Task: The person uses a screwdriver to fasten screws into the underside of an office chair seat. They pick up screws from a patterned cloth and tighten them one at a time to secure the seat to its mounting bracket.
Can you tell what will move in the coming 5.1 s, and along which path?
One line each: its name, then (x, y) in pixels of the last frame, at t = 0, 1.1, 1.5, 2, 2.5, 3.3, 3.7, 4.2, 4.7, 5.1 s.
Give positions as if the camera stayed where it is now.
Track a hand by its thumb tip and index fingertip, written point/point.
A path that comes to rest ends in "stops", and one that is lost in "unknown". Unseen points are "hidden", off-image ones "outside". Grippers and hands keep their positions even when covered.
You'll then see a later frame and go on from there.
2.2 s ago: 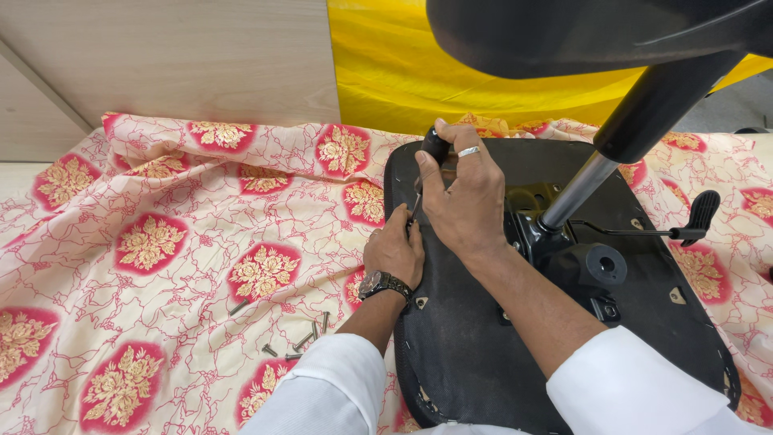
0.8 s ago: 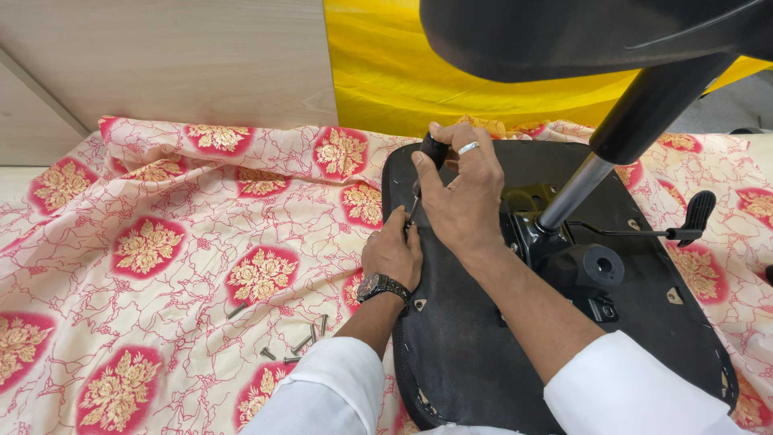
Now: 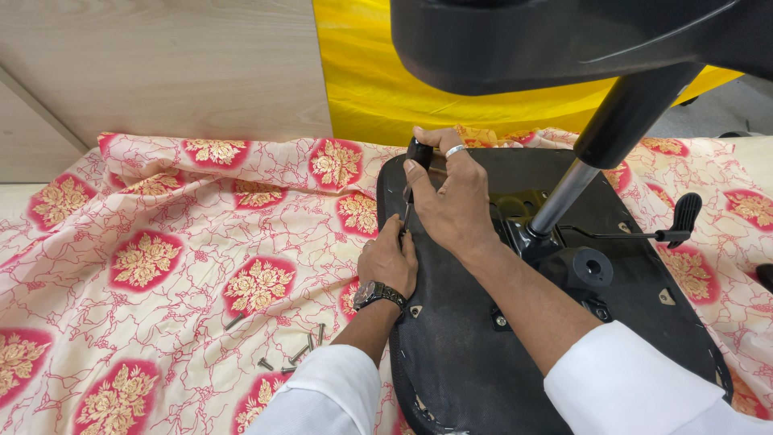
right hand: (406, 162)/(415, 135) (403, 167)/(424, 145) (404, 166)/(423, 145) (402, 167)/(423, 140) (412, 158)/(429, 137) (403, 162)/(420, 133) (413, 159)/(432, 134) (404, 157)/(419, 133) (406, 154)/(420, 132) (412, 155)/(427, 137)

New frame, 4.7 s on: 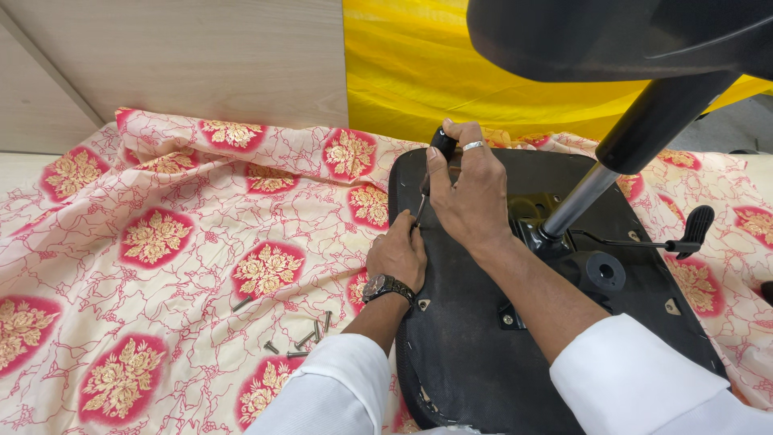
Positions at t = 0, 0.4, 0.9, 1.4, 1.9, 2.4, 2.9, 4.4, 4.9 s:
left hand: (418, 229)/(411, 214) (417, 230)/(411, 215) (417, 231)/(412, 215) (417, 229)/(412, 215) (429, 242)/(414, 214) (445, 262)/(426, 224) (443, 255)/(421, 223) (451, 263)/(421, 225) (452, 264)/(422, 225)
right hand: (430, 147)/(446, 127) (436, 149)/(453, 132) (436, 150)/(454, 133) (427, 158)/(452, 136) (432, 153)/(457, 126) (432, 165)/(456, 127) (445, 163)/(466, 119) (436, 158)/(455, 130) (432, 163)/(458, 134)

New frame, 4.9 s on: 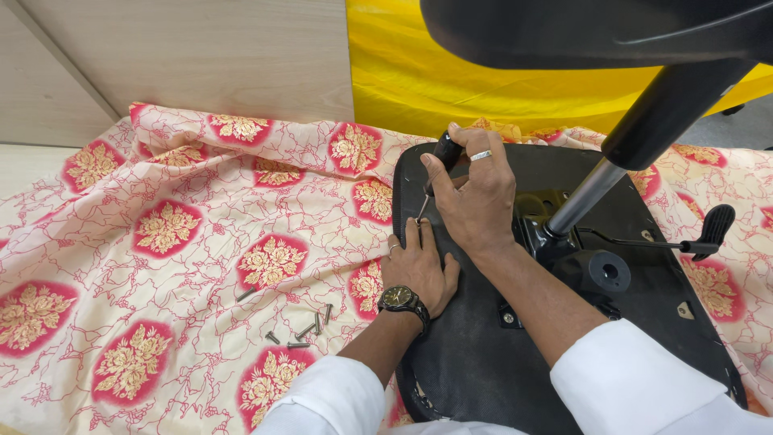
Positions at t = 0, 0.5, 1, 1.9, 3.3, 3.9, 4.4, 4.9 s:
black-handled screwdriver: (440, 164) (439, 163) (440, 164) (460, 167) (444, 161) (449, 162) (446, 161) (436, 162)
right hand: (426, 157)/(452, 127) (426, 158)/(451, 127) (428, 158)/(453, 128) (454, 157)/(481, 135) (436, 152)/(457, 128) (441, 151)/(466, 131) (435, 156)/(460, 132) (424, 157)/(448, 132)

